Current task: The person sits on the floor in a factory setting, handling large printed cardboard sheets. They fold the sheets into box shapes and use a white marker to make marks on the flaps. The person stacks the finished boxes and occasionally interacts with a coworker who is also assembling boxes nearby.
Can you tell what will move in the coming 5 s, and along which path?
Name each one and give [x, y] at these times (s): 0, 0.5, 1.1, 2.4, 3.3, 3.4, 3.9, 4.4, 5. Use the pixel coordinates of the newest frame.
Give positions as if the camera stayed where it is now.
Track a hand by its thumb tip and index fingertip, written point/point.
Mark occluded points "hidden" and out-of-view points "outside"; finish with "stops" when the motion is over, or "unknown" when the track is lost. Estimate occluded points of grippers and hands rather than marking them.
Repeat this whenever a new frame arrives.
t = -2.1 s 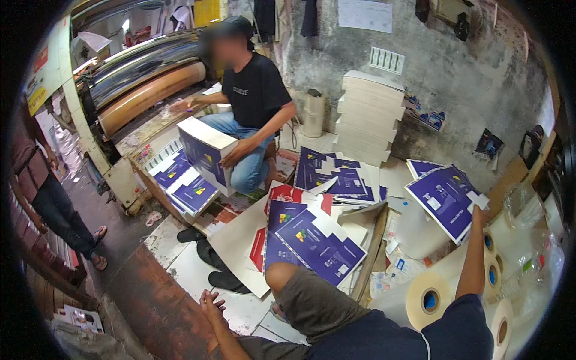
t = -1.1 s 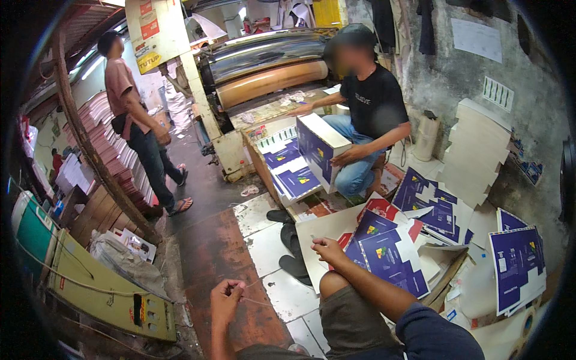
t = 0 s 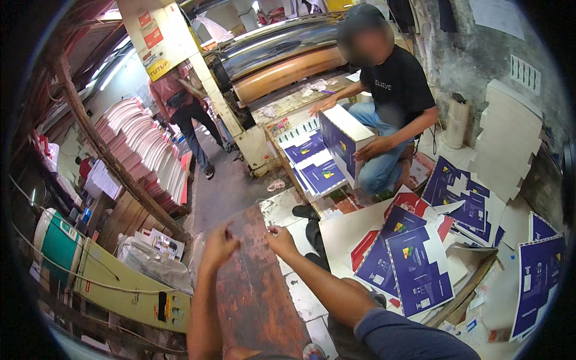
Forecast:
left hand: [239, 241]/[232, 222] [255, 174]/[249, 142] [252, 240]/[245, 232] [233, 338]/[249, 340] [202, 206]/[199, 203] [180, 198]/[177, 198] [432, 188]/[452, 156] [207, 212]/[204, 210] [255, 269]/[242, 243]
right hand: [266, 233]/[270, 229] [280, 223]/[285, 218] [288, 218]/[289, 217] [279, 223]/[281, 220] [290, 225]/[292, 220] [297, 221]/[297, 216] [281, 229]/[280, 226] [301, 228]/[301, 223] [306, 224]/[304, 221]

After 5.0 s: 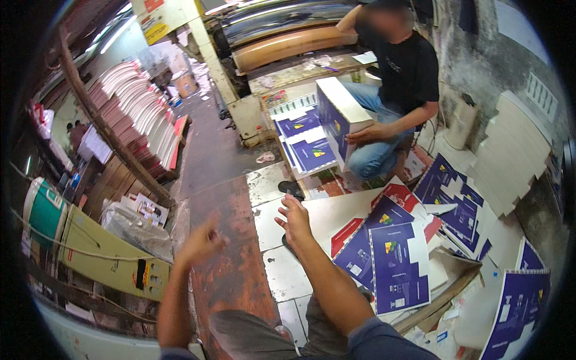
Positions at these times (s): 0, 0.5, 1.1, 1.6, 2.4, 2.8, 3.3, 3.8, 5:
thin white marker-like stick: hidden hidden [201, 288] [198, 287] [205, 283] [198, 290] [205, 281] [221, 270] [217, 254]
left hand: [225, 242]/[216, 214] [224, 261]/[231, 265] [208, 296]/[214, 296] [211, 299]/[210, 296] [209, 287]/[213, 293] [205, 296]/[209, 297] [215, 284]/[217, 286] [228, 274]/[231, 280] [207, 304]/[208, 306]
right hand: [284, 199]/[284, 195] [223, 256]/[222, 268] [340, 127]/[362, 123] [351, 125]/[369, 117] [316, 139]/[329, 129] [350, 124]/[373, 117] [260, 143]/[258, 129] [214, 179]/[219, 160] [215, 261]/[217, 269]

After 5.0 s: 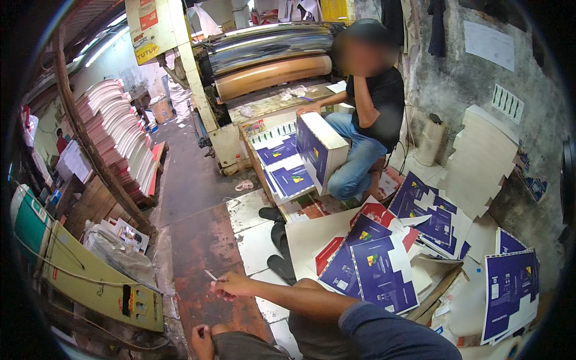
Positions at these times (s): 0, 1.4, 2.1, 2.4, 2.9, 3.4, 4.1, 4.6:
thin white marker-like stick: [212, 276] hidden hidden hidden [275, 242] [305, 246] [347, 250] hidden
left hand: [205, 326]/[205, 329] [221, 328]/[226, 331] [209, 345]/[218, 343] outside/[201, 359] [190, 355]/outside [291, 331]/[288, 322] [273, 340]/[274, 338] [225, 328]/[220, 326]
right hand: [212, 283]/[212, 292] [228, 273]/[230, 277] [233, 261]/[231, 264] [237, 255]/[235, 258] [279, 253]/[274, 256] [334, 279]/[328, 281] [345, 260]/[335, 262] [340, 275]/[334, 277]

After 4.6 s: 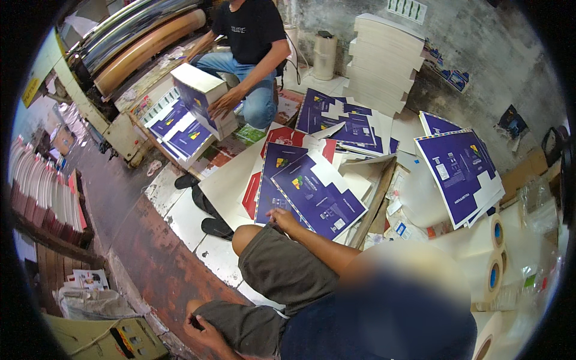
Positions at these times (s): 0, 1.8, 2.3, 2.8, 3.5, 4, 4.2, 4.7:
right hand: [270, 211]/[266, 216] [343, 241]/[346, 242] [341, 241]/[343, 241] [355, 218]/[357, 220] [356, 219]/[358, 221] [353, 216]/[356, 219] [354, 217]/[356, 220] [348, 228]/[352, 232]

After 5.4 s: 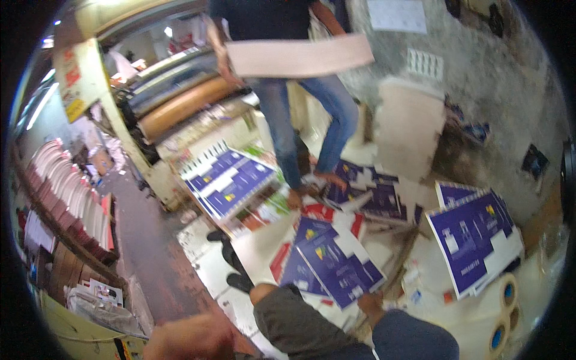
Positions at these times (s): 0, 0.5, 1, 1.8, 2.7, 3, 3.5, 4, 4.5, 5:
left hand: outside/[162, 336] [177, 296]/[171, 280] [198, 327]/[195, 325] [200, 313]/[202, 316] [196, 315]/[197, 319] [197, 314]/[199, 319] [199, 313]/[199, 317] [200, 312]/[200, 314] [204, 306]/[205, 309] [208, 300]/[205, 302]

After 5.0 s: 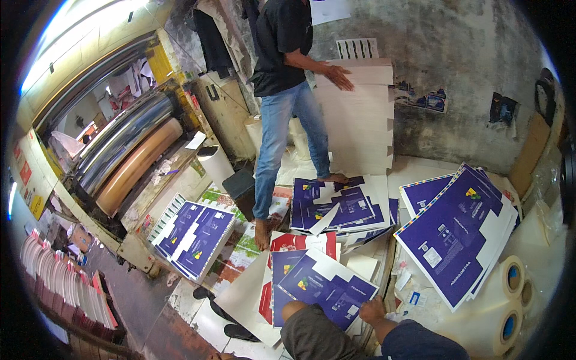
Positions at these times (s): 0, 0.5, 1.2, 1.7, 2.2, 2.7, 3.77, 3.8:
left hand: [216, 353]/[215, 354] [230, 327]/[216, 316] [177, 245]/[185, 248] [299, 302]/[291, 295] [209, 272]/[206, 265] [270, 334]/[263, 327] [302, 227]/[302, 231] [303, 225]/[303, 229]
right hand: [364, 308]/[367, 310] [365, 309]/[369, 311] [364, 309]/[368, 311] [362, 307]/[366, 308] [366, 306]/[371, 308] [369, 294]/[371, 295] [372, 290]/[373, 287] [371, 290]/[373, 287]

